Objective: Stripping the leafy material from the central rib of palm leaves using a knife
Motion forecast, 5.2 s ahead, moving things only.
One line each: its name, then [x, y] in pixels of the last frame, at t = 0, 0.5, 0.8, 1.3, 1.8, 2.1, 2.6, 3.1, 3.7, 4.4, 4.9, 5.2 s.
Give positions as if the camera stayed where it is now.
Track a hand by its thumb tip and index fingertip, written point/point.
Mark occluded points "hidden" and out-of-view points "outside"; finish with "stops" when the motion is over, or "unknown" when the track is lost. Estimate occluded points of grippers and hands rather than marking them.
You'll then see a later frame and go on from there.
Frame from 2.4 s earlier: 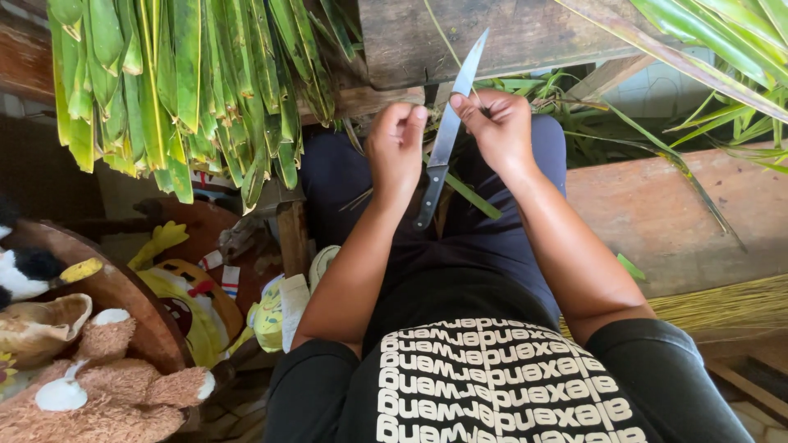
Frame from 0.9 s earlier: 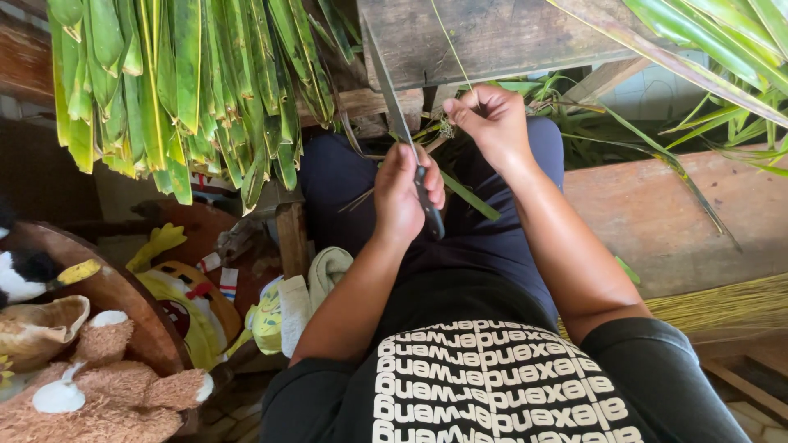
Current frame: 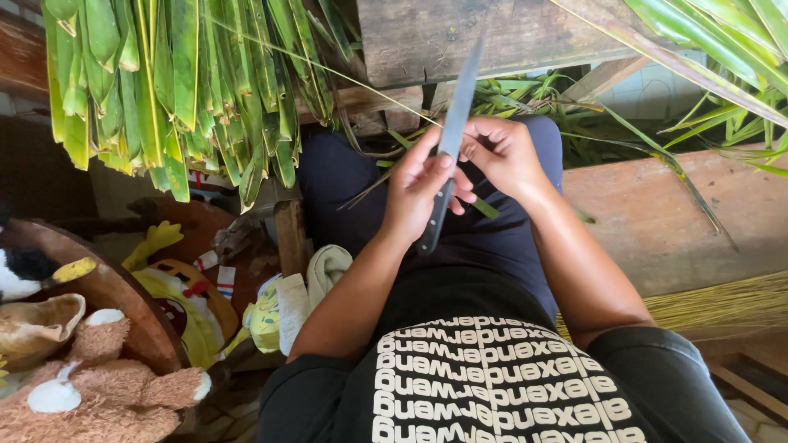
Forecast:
black-handled knife: [452, 138] [452, 145] [398, 120] [421, 133] [445, 138] [403, 127] [439, 146] [438, 147] [394, 120] [440, 148] [380, 126] [444, 151]
thin palm leaf rib: [400, 105] [397, 105] [371, 100] [398, 104] [398, 109] [369, 100] [386, 94] [381, 95] [350, 95] [363, 89] [370, 90] [364, 73]
left hand: [448, 159]/[439, 119] [450, 164]/[439, 117] [399, 140]/[381, 102] [421, 152]/[404, 113] [445, 161]/[433, 118] [403, 146]/[384, 107] [438, 161]/[426, 117] [436, 159]/[425, 118] [396, 143]/[380, 106] [434, 162]/[431, 128] [391, 148]/[375, 114] [440, 171]/[427, 122]

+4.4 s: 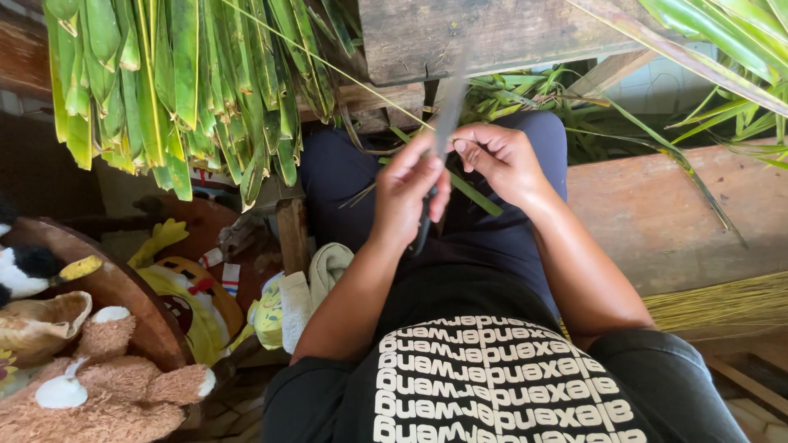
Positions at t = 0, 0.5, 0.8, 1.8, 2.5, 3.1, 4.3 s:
black-handled knife: [441, 145] [381, 124] [445, 148] [444, 153] [451, 146] [402, 129] [439, 149]
thin palm leaf rib: [363, 86] [370, 87] [365, 69] [360, 86] [365, 86] [353, 86] [329, 70]
left hand: [436, 160]/[432, 125] [391, 145]/[375, 111] [441, 169]/[428, 120] [444, 167]/[435, 122] [448, 168]/[438, 120] [401, 146]/[388, 106] [437, 165]/[425, 122]

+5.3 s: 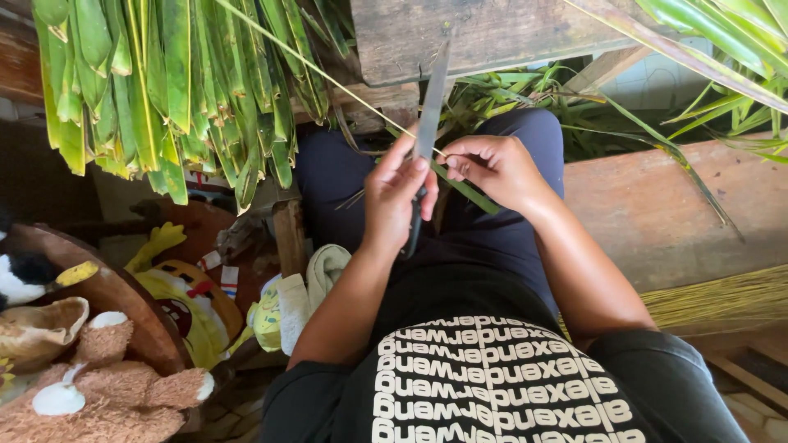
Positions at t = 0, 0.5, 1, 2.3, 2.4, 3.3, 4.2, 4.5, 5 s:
black-handled knife: [426, 143] [397, 125] [433, 153] [425, 131] [409, 123] [448, 150] [428, 136] [424, 136] [399, 118]
thin palm leaf rib: [314, 68] [319, 70] [310, 65] [567, 142] [559, 139] [536, 201] [568, 230] [561, 215] [580, 228]
left hand: [424, 161]/[415, 123] [399, 150]/[386, 110] [429, 166]/[425, 123] [422, 154]/[417, 114] [408, 144]/[403, 106] [444, 167]/[441, 123] [427, 152]/[420, 116] [422, 148]/[404, 109] [399, 137]/[365, 95]
right hand: [453, 163]/[445, 164] [454, 161]/[450, 171] [456, 165]/[462, 165] [471, 139]/[466, 150] [463, 158]/[459, 171] [469, 146]/[457, 141] [467, 147]/[453, 148] [464, 152]/[453, 159] [469, 167]/[458, 172]

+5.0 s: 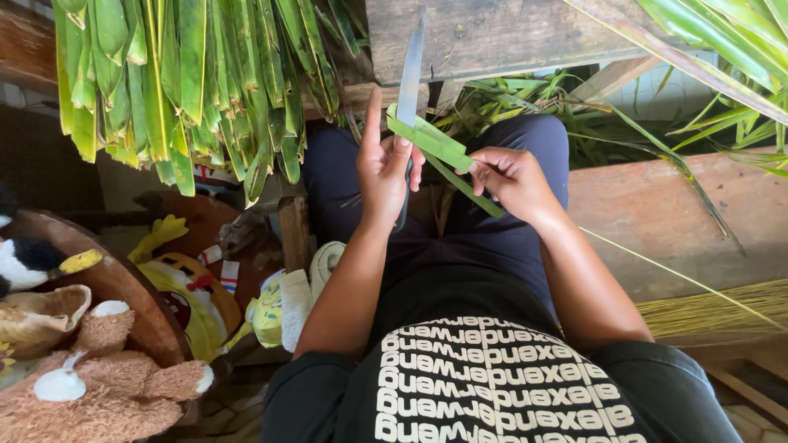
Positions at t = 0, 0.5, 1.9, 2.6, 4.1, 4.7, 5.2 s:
black-handled knife: [406, 117] [401, 117] [457, 148] [427, 123] [425, 126] [416, 129] [437, 139]
thin palm leaf rib: [585, 230] [579, 224] [554, 210] [547, 219] [591, 235] [598, 231] [589, 232]
left hand: [406, 136]/[374, 93] [401, 136]/[386, 102] [450, 162]/[451, 131] [423, 145]/[408, 108] [425, 143]/[406, 99] [416, 142]/[389, 102] [437, 148]/[431, 122]
right hand: [475, 168]/[464, 172] [476, 169]/[466, 175] [471, 150]/[463, 148] [464, 154]/[452, 142] [482, 156]/[472, 148] [487, 153]/[474, 147] [477, 157]/[465, 152]

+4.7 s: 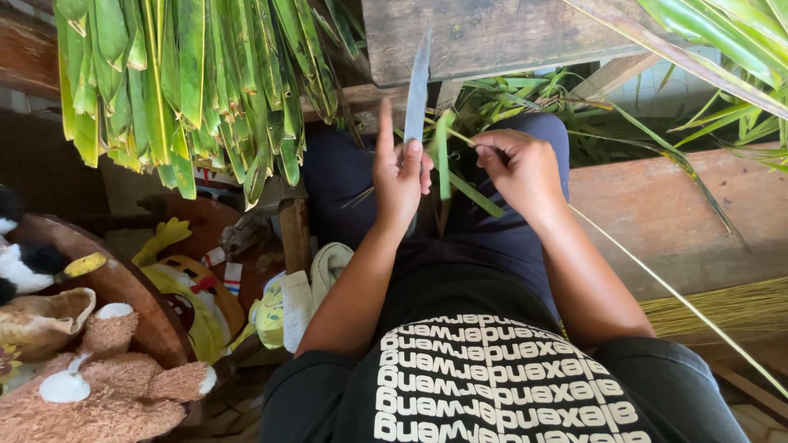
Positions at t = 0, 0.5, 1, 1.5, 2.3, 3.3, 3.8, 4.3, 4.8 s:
black-handled knife: [414, 129] [435, 139] [453, 150] [436, 145] [439, 146] [403, 138] [465, 158] [419, 137] [437, 143]
thin palm leaf rib: [597, 229] [588, 230] [583, 216] [579, 194] [585, 204] [592, 197] [586, 200] [592, 201] [586, 201]
left hand: [414, 142]/[386, 102] [435, 147]/[429, 121] [452, 160]/[449, 131] [437, 153]/[421, 117] [439, 160]/[433, 126] [402, 148]/[389, 121] [464, 177]/[456, 138] [419, 152]/[408, 122] [436, 157]/[428, 123]
right hand: [485, 152]/[472, 147] [475, 156]/[462, 151] [480, 154]/[472, 152] [488, 157]/[477, 154] [486, 159]/[476, 157] [490, 165]/[479, 160] [485, 158]/[474, 152] [496, 162]/[485, 158] [489, 158]/[476, 158]

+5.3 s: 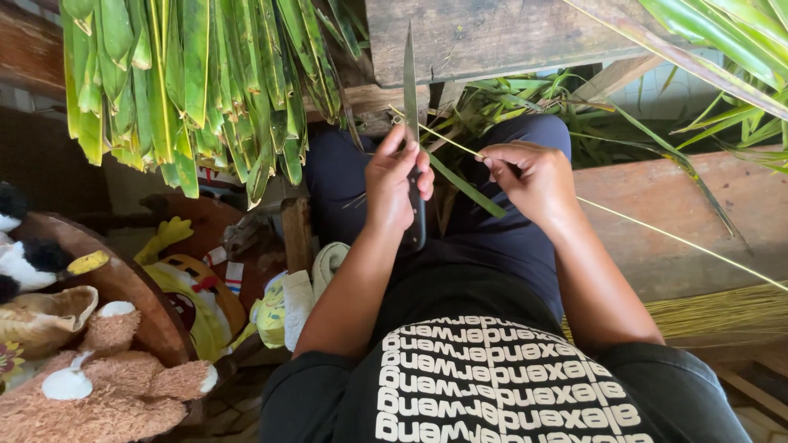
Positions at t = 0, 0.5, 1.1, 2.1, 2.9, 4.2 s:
black-handled knife: [412, 135] [452, 155] [420, 136] [463, 158] [434, 134] [415, 113]
thin palm leaf rib: [591, 203] [587, 201] [595, 199] [595, 200] [594, 201] [626, 172]
left hand: [412, 145]/[402, 119] [451, 166]/[443, 132] [421, 145]/[410, 116] [463, 171]/[449, 125] [434, 149]/[426, 123] [418, 124]/[403, 90]
right hand: [492, 161]/[482, 161] [475, 156]/[464, 153] [489, 159]/[476, 156] [488, 152]/[478, 150] [486, 156]/[474, 157] [512, 136]/[500, 137]

